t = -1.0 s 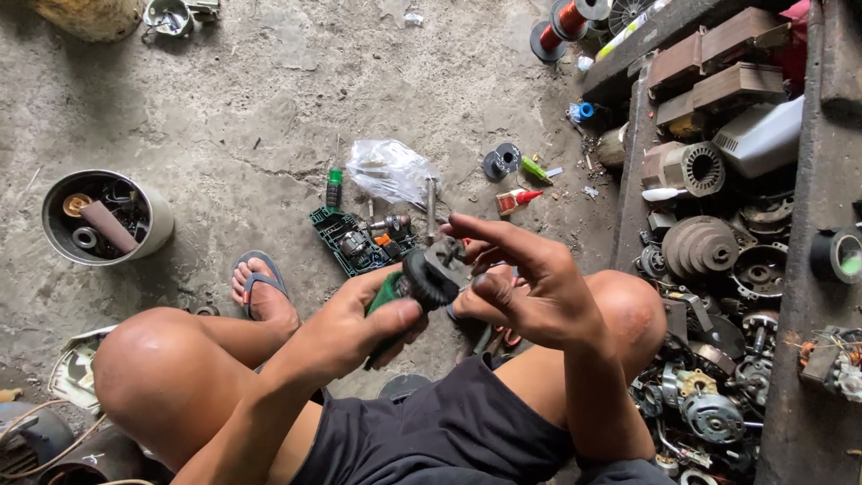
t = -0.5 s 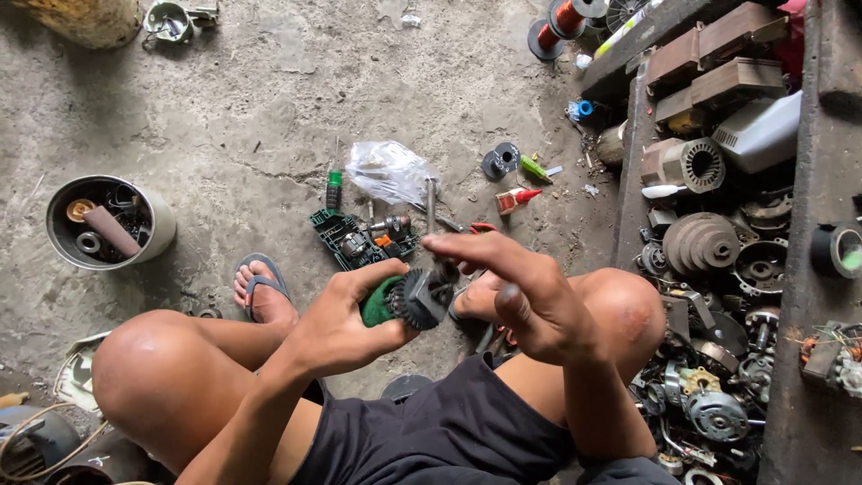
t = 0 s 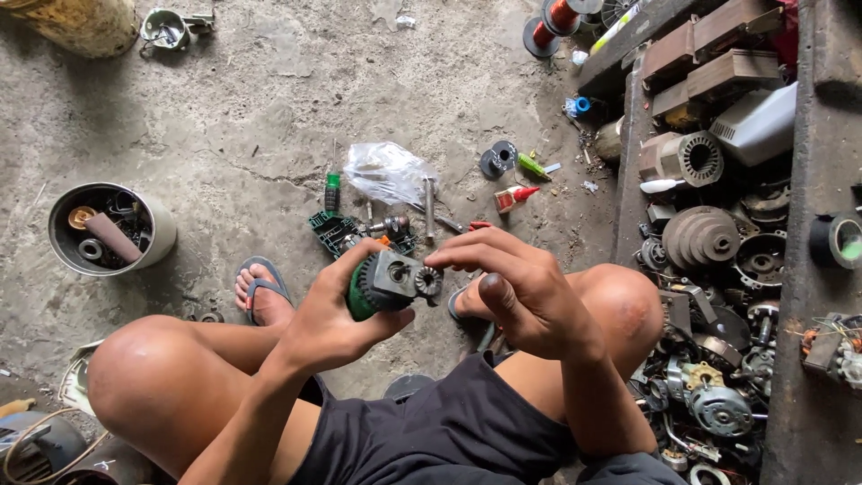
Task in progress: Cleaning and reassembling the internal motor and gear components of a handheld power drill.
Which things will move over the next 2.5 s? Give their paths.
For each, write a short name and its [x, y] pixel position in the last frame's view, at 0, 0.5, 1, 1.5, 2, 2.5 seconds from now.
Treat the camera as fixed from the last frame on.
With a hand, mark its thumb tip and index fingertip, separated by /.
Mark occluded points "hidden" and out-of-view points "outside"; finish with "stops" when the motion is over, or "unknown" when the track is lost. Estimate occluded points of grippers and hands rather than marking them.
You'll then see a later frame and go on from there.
green power tool body with metal gear head: [385, 282] [373, 268] [387, 306] [368, 265] [388, 296] [361, 262]
left hand: [406, 319]/[397, 271] [400, 289]/[385, 249] [406, 330]/[405, 285] [399, 294]/[388, 257] [412, 316]/[407, 274] [393, 283]/[384, 250]
right hand: [477, 288]/[432, 266] [461, 358]/[446, 386] [463, 291]/[421, 254] [469, 386]/[481, 416] [447, 290]/[422, 258] [439, 335]/[483, 326]

